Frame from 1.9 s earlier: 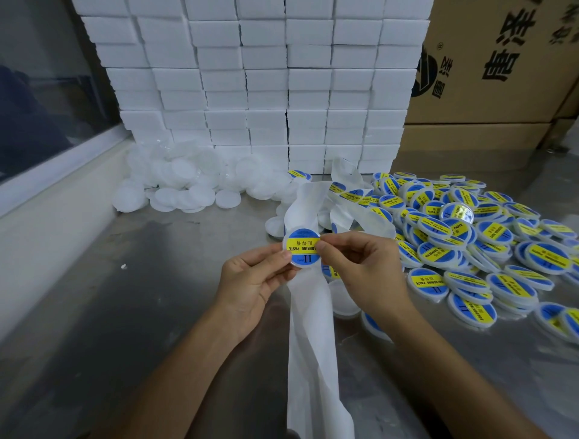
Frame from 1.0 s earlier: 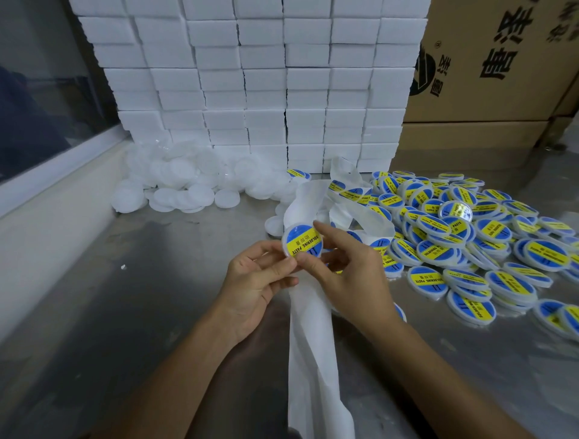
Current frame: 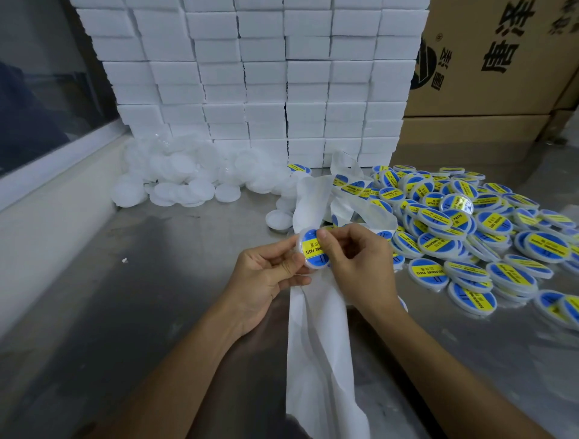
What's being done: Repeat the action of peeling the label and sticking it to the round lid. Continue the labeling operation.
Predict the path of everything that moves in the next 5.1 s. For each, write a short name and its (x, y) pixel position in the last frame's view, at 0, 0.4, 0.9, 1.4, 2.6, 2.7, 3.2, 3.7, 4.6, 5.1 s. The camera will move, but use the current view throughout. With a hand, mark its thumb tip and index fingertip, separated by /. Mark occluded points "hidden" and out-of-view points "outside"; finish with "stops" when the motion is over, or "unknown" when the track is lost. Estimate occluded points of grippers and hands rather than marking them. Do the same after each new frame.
round lid with blue and yellow label: (314, 248) (313, 251) (309, 249) (308, 247) (410, 209) (425, 208) hidden hidden hidden hidden
round blue and yellow sticker: hidden hidden hidden hidden hidden hidden hidden (312, 254) (304, 222) (303, 226)
left hand: (303, 259)/(310, 238) (297, 252)/(307, 234) (291, 249)/(304, 232) (290, 247)/(298, 235) (317, 257)/(301, 238) (322, 257)/(301, 237) (315, 260)/(307, 247) (315, 264)/(317, 246) (300, 250)/(310, 242) (299, 254)/(307, 242)
right hand: (318, 231)/(322, 237) (320, 230)/(331, 247) (314, 243)/(313, 229) (312, 249)/(311, 223) (398, 207)/(415, 198) (412, 206)/(433, 205) (379, 208)/(380, 207) (324, 258)/(307, 238) (308, 246)/(305, 232) (310, 241)/(312, 244)

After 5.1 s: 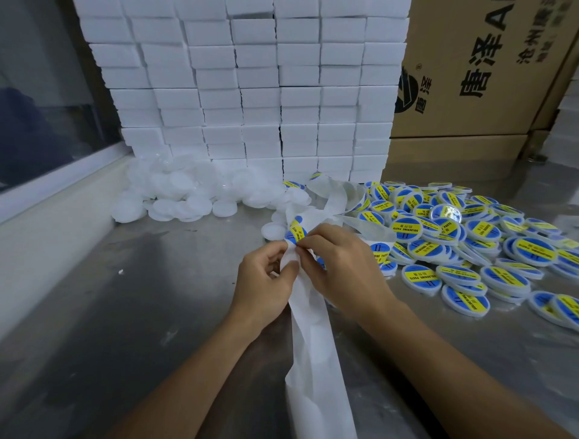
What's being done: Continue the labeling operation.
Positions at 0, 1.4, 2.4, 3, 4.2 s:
round translucent white lid: hidden hidden (235, 225) (237, 226) (285, 247)
round blue and yellow sticker: (297, 232) (327, 204) (319, 212) (319, 208) (299, 201)
left hand: (293, 260)/(301, 248) (238, 228)/(225, 208) (238, 231)/(232, 237) (245, 226)/(232, 215) (272, 239)/(285, 244)
right hand: (303, 246)/(306, 249) (347, 212)/(344, 201) (333, 222)/(333, 219) (326, 226)/(330, 217) (295, 248)/(307, 215)

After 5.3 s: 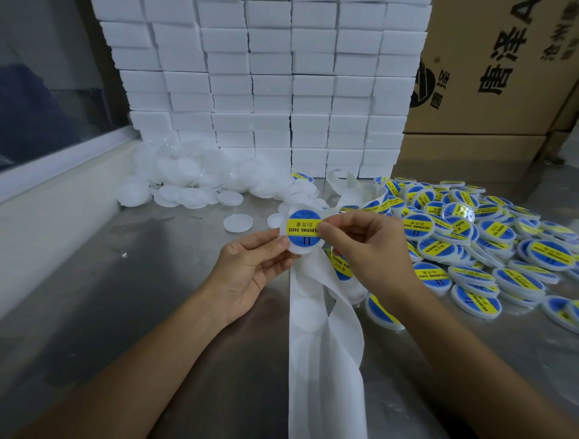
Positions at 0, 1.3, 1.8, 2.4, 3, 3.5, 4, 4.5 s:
round translucent white lid: (301, 233) (300, 234) (299, 224) (309, 234) (311, 238) (300, 244) (308, 254) (302, 243)
round blue and yellow sticker: (305, 228) (302, 233) (300, 223) (310, 234) (312, 238) (300, 244) (308, 254) (302, 243)
left hand: (286, 242)/(293, 232) (290, 245)/(293, 234) (290, 244)/(300, 230) (296, 244)/(314, 229) (298, 254)/(316, 242) (285, 240)/(303, 232) (292, 243)/(308, 249) (282, 231)/(300, 240)
right hand: (322, 225)/(321, 226) (319, 231)/(317, 229) (297, 237)/(311, 206) (324, 217)/(319, 216) (304, 222)/(319, 228) (305, 247)/(300, 217) (309, 224)/(312, 239) (306, 236)/(301, 214)

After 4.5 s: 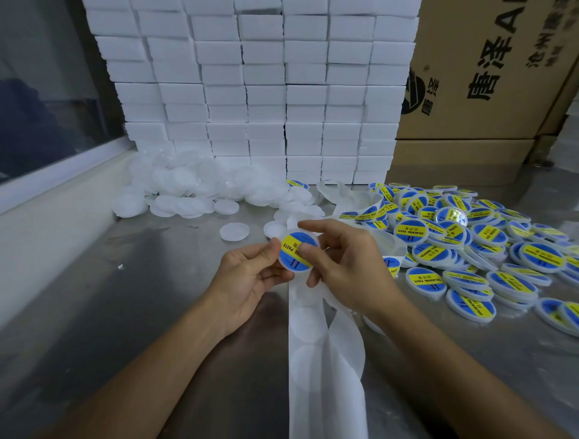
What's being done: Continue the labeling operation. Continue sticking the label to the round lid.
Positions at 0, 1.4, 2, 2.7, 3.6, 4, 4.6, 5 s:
long white label backing strip: (310, 310) (322, 303) (316, 307) (315, 300) (304, 309) (303, 308) (302, 305) (305, 302)
round translucent white lid: (298, 252) (436, 224) hidden hidden hidden hidden hidden hidden
round blue and yellow sticker: (298, 252) (436, 224) hidden hidden hidden hidden hidden hidden
round blue and yellow sticker: hidden hidden hidden (302, 218) (290, 234) (293, 239) (293, 240) (322, 235)
left hand: (278, 240)/(296, 249) (324, 273)/(309, 266) (305, 272)/(315, 267) (301, 247)/(316, 256) (287, 253)/(293, 247) (288, 255)/(297, 264) (287, 257)/(292, 266) (284, 255)/(283, 248)
right hand: (301, 245)/(296, 223) (425, 227)/(431, 218) (301, 247)/(308, 231) (328, 241)/(308, 208) (297, 256)/(291, 245) (297, 253)/(297, 254) (304, 241)/(304, 243) (339, 225)/(333, 225)

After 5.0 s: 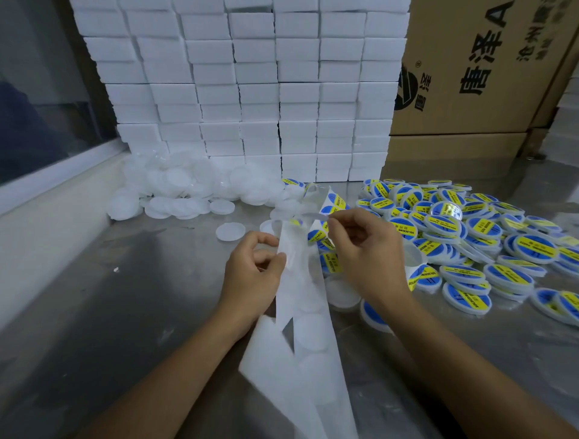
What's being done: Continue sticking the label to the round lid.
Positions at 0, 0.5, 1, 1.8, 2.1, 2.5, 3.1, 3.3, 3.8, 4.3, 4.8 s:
long white label backing strip: (301, 299) (311, 311) stops
round translucent white lid: (230, 232) (230, 232) (231, 235) (258, 224) (292, 229) (292, 230) (286, 230) (285, 230) (290, 231) stops
round blue and yellow sticker: (318, 233) (315, 214) (313, 220) (307, 201) (304, 193) (303, 201) (314, 213) (313, 218) (294, 231) stops
left hand: (280, 253)/(279, 247) (224, 248)/(218, 225) (225, 247)/(228, 237) (231, 214)/(241, 221) (261, 218)/(273, 220) (280, 234)/(277, 226) (274, 235)/(274, 227) (275, 234)/(274, 228) (279, 236)/(277, 228) (283, 237)/(281, 229) (286, 236)/(278, 232)
right hand: (335, 222)/(328, 222) (330, 223)/(326, 214) (326, 221)/(325, 205) (318, 222)/(321, 210) (298, 238)/(318, 203) (301, 233)/(313, 209) (327, 214)/(327, 209) (322, 217)/(322, 212) (309, 229)/(311, 222) stops

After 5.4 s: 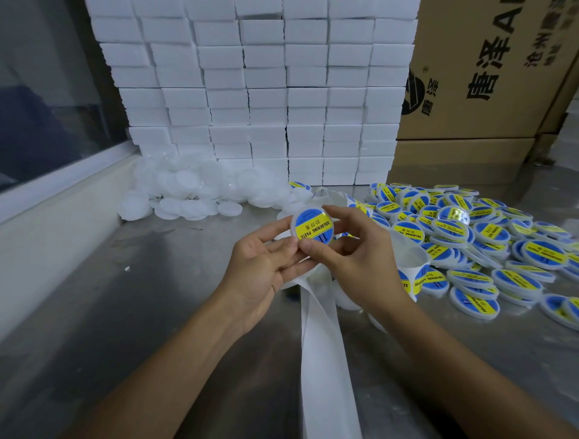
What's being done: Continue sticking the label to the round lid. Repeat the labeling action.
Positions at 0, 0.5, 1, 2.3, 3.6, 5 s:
round translucent white lid: (312, 228) (316, 230) (330, 245) (300, 238) (316, 233) hidden
round blue and yellow sticker: (314, 228) (317, 229) (331, 245) (300, 238) (317, 233) hidden
left hand: (296, 239)/(303, 217) (303, 243)/(310, 219) (311, 253)/(322, 234) (289, 237)/(290, 222) (291, 234)/(295, 225) (329, 298)/(323, 297)
right hand: (301, 242)/(320, 209) (309, 235)/(318, 214) (311, 232)/(341, 240) (305, 251)/(308, 218) (299, 251)/(318, 206) (353, 256)/(355, 268)

